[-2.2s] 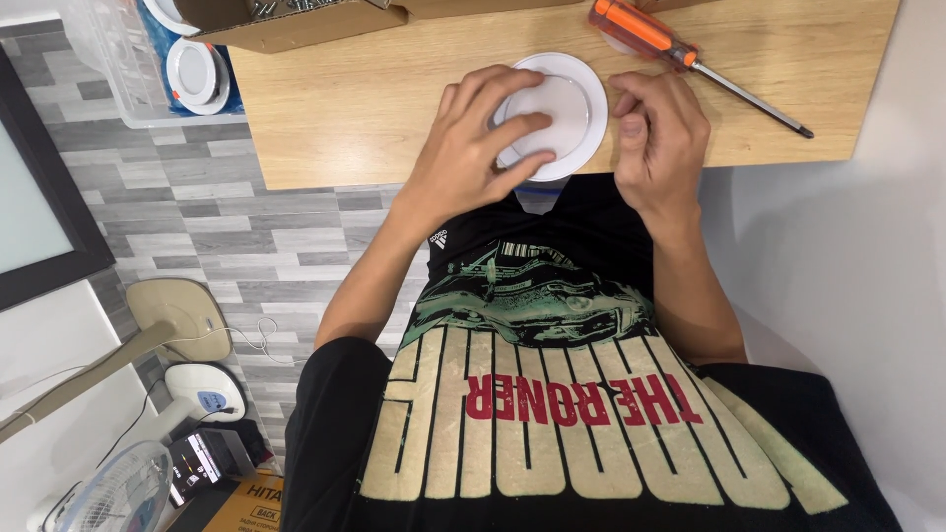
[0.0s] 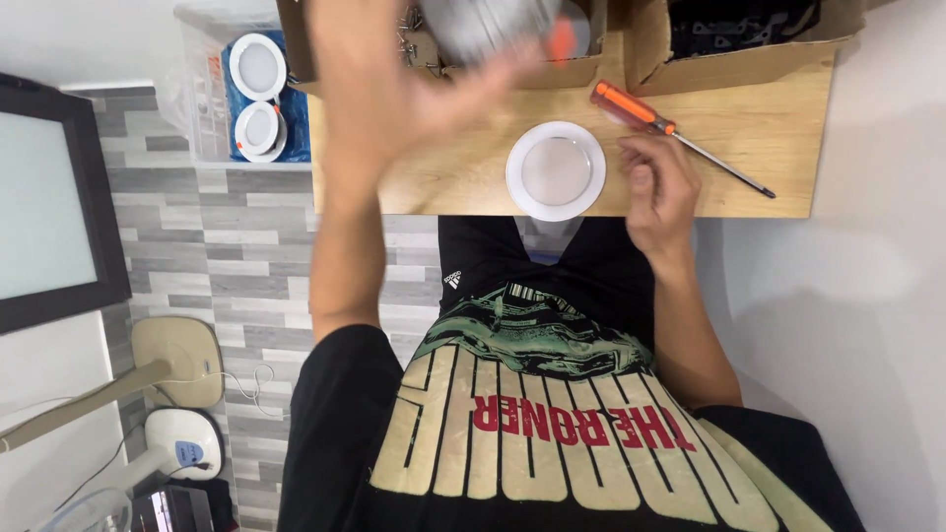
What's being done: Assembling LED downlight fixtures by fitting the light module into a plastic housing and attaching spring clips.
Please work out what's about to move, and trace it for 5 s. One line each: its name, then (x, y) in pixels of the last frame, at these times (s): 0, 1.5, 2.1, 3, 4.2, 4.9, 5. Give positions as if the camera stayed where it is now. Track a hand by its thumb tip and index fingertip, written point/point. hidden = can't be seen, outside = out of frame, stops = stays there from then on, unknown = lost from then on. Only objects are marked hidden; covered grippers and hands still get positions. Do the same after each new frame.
white round downlight housing: (556, 170) (545, 165) (546, 166) (549, 163) (562, 164) (589, 203) (589, 203)
grey LED module with orange clips: (491, 25) (552, 166) (550, 170) (554, 173) (563, 177) (560, 207) (560, 207)
left hand: (558, 94)/(475, 11) (545, 194)/(547, 138) (538, 195)/(542, 145) (569, 210)/(572, 140) (586, 193)/(577, 147) (563, 230)/(580, 172) (563, 231)/(578, 174)
right hand: (640, 167)/(621, 148) (567, 168)/(574, 132) (561, 172)/(571, 139) (563, 171)/(580, 150) (592, 171)/(606, 153) (568, 286)/(616, 154) (572, 284)/(611, 151)

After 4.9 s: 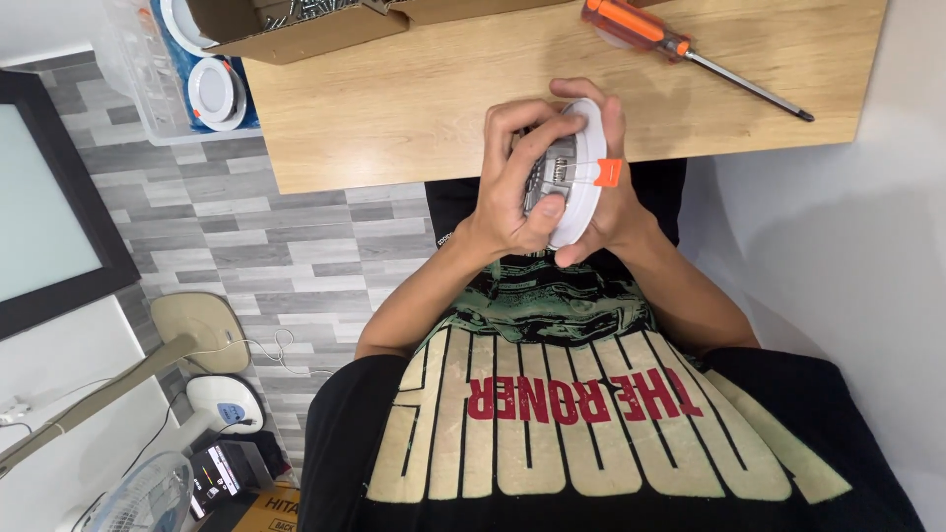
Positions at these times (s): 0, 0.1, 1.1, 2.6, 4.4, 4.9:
white round downlight housing: (582, 173) (582, 173) (588, 147) (198, 11) (173, 34) (173, 34)
grey LED module with orange clips: (550, 171) (550, 171) (529, 152) hidden hidden hidden
left hand: (554, 202)/(572, 122) (555, 203)/(570, 124) (581, 231)/(523, 91) (189, 24)/(158, 19) unknown
right hand: (567, 260)/(615, 98) (572, 258)/(609, 94) (602, 201)/(575, 58) (491, 146)/(511, 98) (489, 143)/(493, 122) (560, 128)/(539, 88)

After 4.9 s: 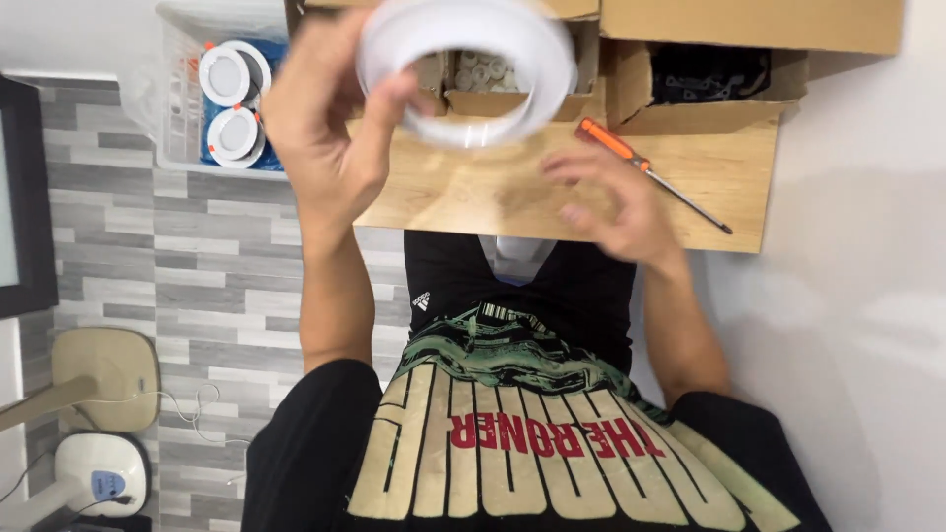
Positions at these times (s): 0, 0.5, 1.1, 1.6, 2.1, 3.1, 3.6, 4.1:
white round downlight housing: (467, 68) (532, 201) (529, 198) (524, 203) (528, 203) stops
white diffuser disc: hidden hidden hidden (583, 141) (538, 189) (534, 201) stops
left hand: (407, 73)/(386, 12) (518, 184)/(523, 160) (521, 177)/(510, 158) (493, 177)/(493, 158) (551, 221)/(548, 176) (534, 234)/(539, 196) (541, 231)/(542, 221) (536, 235)/(542, 220)
right hand: (560, 206)/(547, 177) (467, 83)/(506, 75) (528, 59)/(589, 128) (604, 154)/(610, 159) (560, 203)/(563, 202) (625, 190)/(583, 194) (622, 192)/(580, 194) (615, 192)/(579, 193)

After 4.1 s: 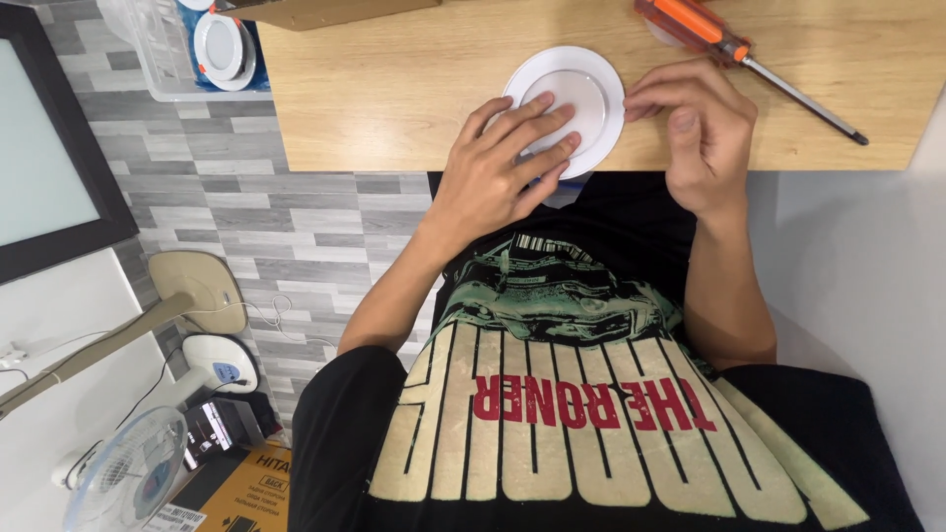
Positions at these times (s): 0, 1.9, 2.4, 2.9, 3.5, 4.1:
grey LED module with orange clips: hidden hidden hidden outside (574, 153) (560, 125)
right hand: (682, 105)/(629, 101) (675, 101)/(631, 104) (676, 93)/(632, 101) (685, 104)/(636, 108) (612, 143)/(614, 92) (580, 114)/(595, 88)

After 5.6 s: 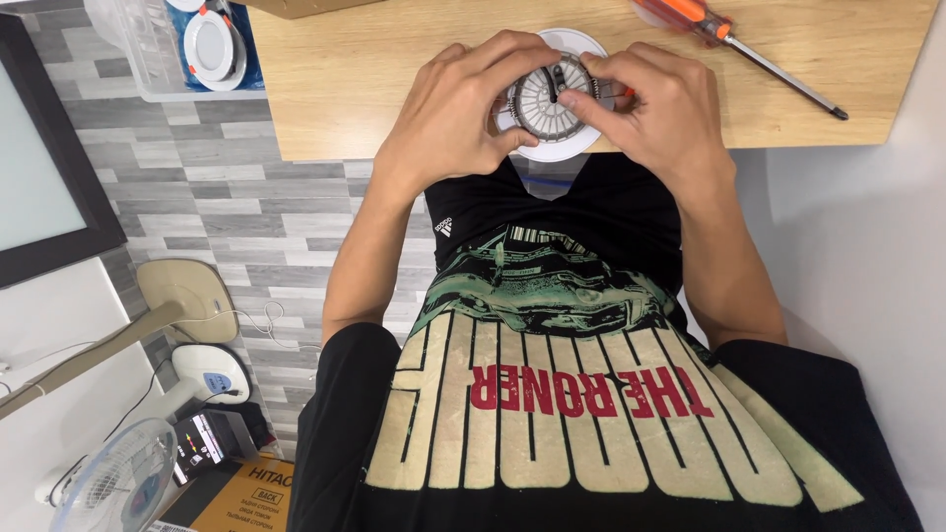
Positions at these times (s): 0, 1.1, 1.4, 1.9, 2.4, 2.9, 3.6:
white round downlight housing: (554, 95) (563, 87) (564, 87) (567, 93) (564, 92) (568, 91) (642, 160)
grey LED module with orange clips: (553, 99) (566, 94) (568, 94) (570, 97) (564, 92) (565, 93) (612, 154)
left hand: (538, 145)/(556, 57) (589, 138)/(596, 63) (589, 128)/(595, 58) (608, 147)/(596, 60) (598, 123)/(595, 69) (594, 126)/(597, 62) (617, 181)/(648, 104)
right hand: (564, 93)/(590, 73) (623, 89)/(630, 56) (647, 88)/(644, 63) (662, 91)/(647, 70) (670, 94)/(644, 75) (680, 101)/(645, 75) (608, 245)/(666, 65)

